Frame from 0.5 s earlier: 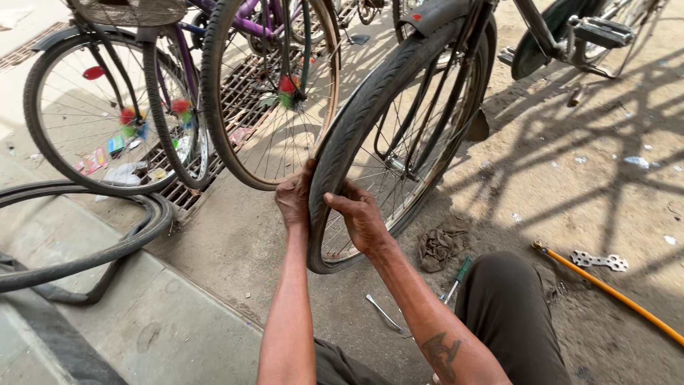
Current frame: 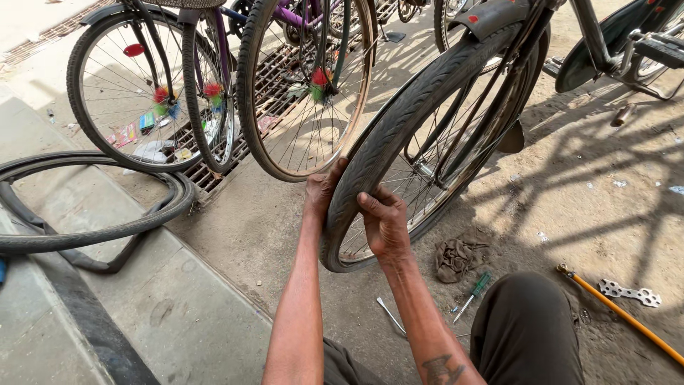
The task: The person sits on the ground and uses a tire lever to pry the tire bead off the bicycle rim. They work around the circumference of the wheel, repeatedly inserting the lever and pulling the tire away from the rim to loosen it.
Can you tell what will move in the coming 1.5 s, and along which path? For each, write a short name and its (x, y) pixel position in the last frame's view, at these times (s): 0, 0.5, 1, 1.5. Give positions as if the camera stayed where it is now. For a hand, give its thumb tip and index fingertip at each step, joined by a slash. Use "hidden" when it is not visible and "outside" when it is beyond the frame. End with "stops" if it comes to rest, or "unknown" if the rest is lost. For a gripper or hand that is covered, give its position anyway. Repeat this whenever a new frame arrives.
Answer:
left hand: (343, 160)/(347, 178) (336, 146)/(339, 162) stops
right hand: (361, 195)/(359, 182) (354, 184)/(348, 171) (378, 173)/(356, 169) (381, 160)/(350, 155)

